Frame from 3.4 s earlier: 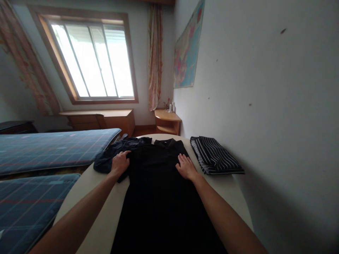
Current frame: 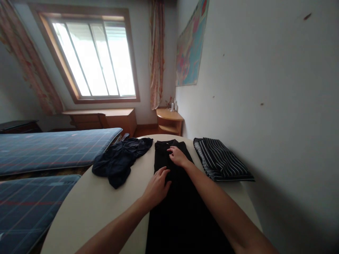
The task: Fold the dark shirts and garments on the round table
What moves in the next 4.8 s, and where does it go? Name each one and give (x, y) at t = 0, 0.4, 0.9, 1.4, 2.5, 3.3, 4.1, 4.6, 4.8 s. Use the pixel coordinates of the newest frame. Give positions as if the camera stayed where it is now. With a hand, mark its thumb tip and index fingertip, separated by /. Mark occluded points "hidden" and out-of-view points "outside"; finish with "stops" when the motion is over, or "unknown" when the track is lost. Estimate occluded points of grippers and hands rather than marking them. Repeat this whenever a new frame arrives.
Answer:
black collared shirt: (176, 189) (176, 192) (174, 182) (172, 187) (175, 187) (175, 186) (171, 182) (173, 182) (174, 183)
left hand: (169, 182)/(171, 172) (169, 186)/(169, 171) (160, 179)/(159, 176) (149, 206)/(149, 201) outside/(184, 230) (171, 236)/(186, 239) (164, 228)/(176, 230) (174, 233)/(185, 229) (176, 232)/(184, 232)
right hand: (170, 155)/(167, 151) (169, 170)/(171, 162) (171, 157)/(173, 153) (178, 165)/(173, 164) (176, 163)/(175, 160) (176, 159)/(176, 158) (167, 151)/(168, 150) (177, 152)/(174, 152) (181, 156)/(177, 157)

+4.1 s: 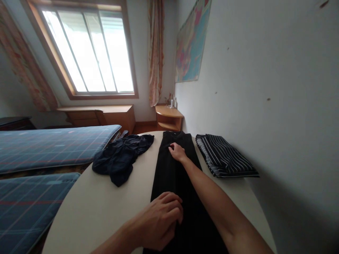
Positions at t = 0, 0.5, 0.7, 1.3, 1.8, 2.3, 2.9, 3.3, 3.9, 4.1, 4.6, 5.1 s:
black collared shirt: (176, 179) (178, 179) (179, 180) (179, 181) (179, 181) (181, 197) (180, 185) (178, 181) (178, 181) (180, 182) (178, 184) (179, 190)
left hand: (173, 226)/(185, 228) (183, 231)/(193, 226) (184, 230)/(192, 230) (189, 237)/(190, 235) outside/(205, 231) outside (168, 188)/(174, 175) (168, 189)/(174, 174) (168, 190)/(175, 172) (169, 189)/(175, 172) (170, 188)/(173, 174) (172, 188)/(174, 172)
right hand: (170, 148)/(170, 146) (180, 149)/(176, 149) (184, 153)/(180, 153) (181, 153)/(179, 152) (179, 159)/(180, 150) (181, 179)/(181, 168) (164, 144)/(165, 141) (159, 141)/(159, 141) (163, 139)/(161, 138) (167, 141)/(169, 140) (168, 145)/(165, 146) (172, 172)/(173, 161)

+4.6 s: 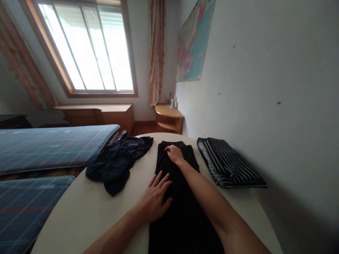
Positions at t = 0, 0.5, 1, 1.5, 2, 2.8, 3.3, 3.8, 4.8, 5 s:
black collared shirt: (178, 193) (179, 201) (179, 190) (180, 198) (181, 205) (179, 206) (177, 198) (178, 192) (180, 188) (181, 188)
left hand: (170, 200)/(173, 183) (172, 199)/(174, 181) (167, 198)/(167, 182) (174, 227)/(178, 200) (180, 253)/(186, 222) (154, 214)/(158, 209) (161, 215)/(163, 206) outside outside/(178, 229) (154, 241)/(165, 232)
right hand: (167, 149)/(165, 151) (172, 181)/(173, 168) (171, 162)/(171, 156) (178, 185)/(183, 173) (181, 198)/(180, 184) (188, 237)/(183, 219) (175, 220)/(175, 193) (180, 205)/(177, 188) (193, 238)/(188, 236) (193, 238)/(197, 242)

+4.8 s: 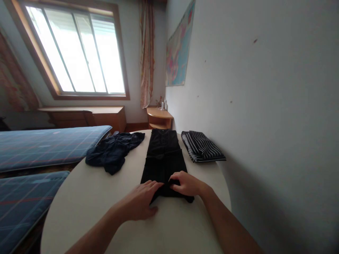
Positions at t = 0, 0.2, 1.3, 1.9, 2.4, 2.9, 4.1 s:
black collared shirt: (164, 159) (165, 159) (163, 162) (162, 172) (162, 176) (160, 182) (158, 190)
left hand: (154, 207)/(163, 185) (146, 191)/(153, 187) (148, 172)/(149, 163) (147, 170)/(150, 167) (150, 180)/(152, 171) (146, 172)/(148, 169) (144, 170)/(149, 168)
right hand: (172, 187)/(169, 188) (172, 187)/(175, 190) (170, 170)/(169, 167) (171, 168)/(171, 165) (172, 176)/(171, 173) (170, 169)/(168, 166) (171, 168)/(168, 165)

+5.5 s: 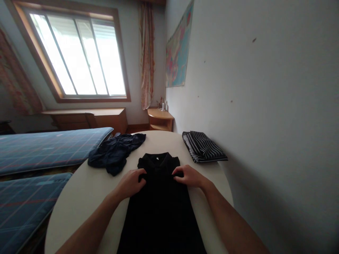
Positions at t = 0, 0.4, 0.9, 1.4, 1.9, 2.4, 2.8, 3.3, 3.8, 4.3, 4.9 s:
black collared shirt: (160, 202) (160, 203) (159, 207) (159, 204) (159, 198) (159, 200) (162, 198) (163, 184) (165, 185) (165, 185) (163, 190)
left hand: (141, 180)/(146, 176) (144, 173)/(147, 170) (142, 174)/(145, 172) (140, 168)/(143, 163) (139, 156)/(138, 150) (141, 162)/(142, 154) (162, 182)/(164, 178) (159, 186)/(160, 170) (161, 183)/(158, 169) (164, 183)/(163, 168) (169, 201)/(170, 177)
right hand: (175, 178)/(172, 176) (173, 171)/(170, 168) (177, 176)/(173, 174) (176, 167)/(173, 165) (177, 154)/(175, 152) (172, 159)/(169, 155) (165, 168)/(164, 163) (177, 165)/(182, 165) (167, 168)/(169, 160) (175, 164)/(179, 158) (184, 163)/(190, 166)

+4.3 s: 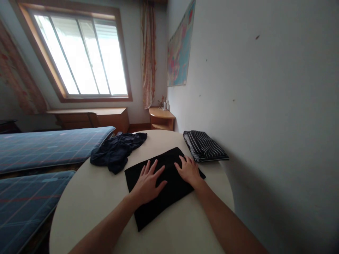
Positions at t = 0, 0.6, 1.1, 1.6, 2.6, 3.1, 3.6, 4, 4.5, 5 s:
black collared shirt: (166, 183) (164, 188) (165, 189) (166, 184) (147, 189) (146, 189) (167, 176) (171, 177) (173, 176) (182, 151)
left hand: (165, 182)/(164, 167) (170, 199)/(170, 176) (169, 202)/(171, 177) (168, 188)/(169, 173) (129, 154)/(132, 161) (134, 160)/(134, 162) (149, 168)/(150, 161) (159, 178)/(158, 167) (159, 178)/(159, 166) (157, 177)/(156, 167)
right hand: (176, 163)/(180, 157) (185, 162)/(191, 165) (185, 162)/(185, 155) (187, 159)/(184, 156) (132, 180)/(132, 176) (122, 200)/(124, 182) (155, 171)/(155, 159) (177, 161)/(182, 166) (176, 162)/(180, 150) (179, 140)/(175, 135)

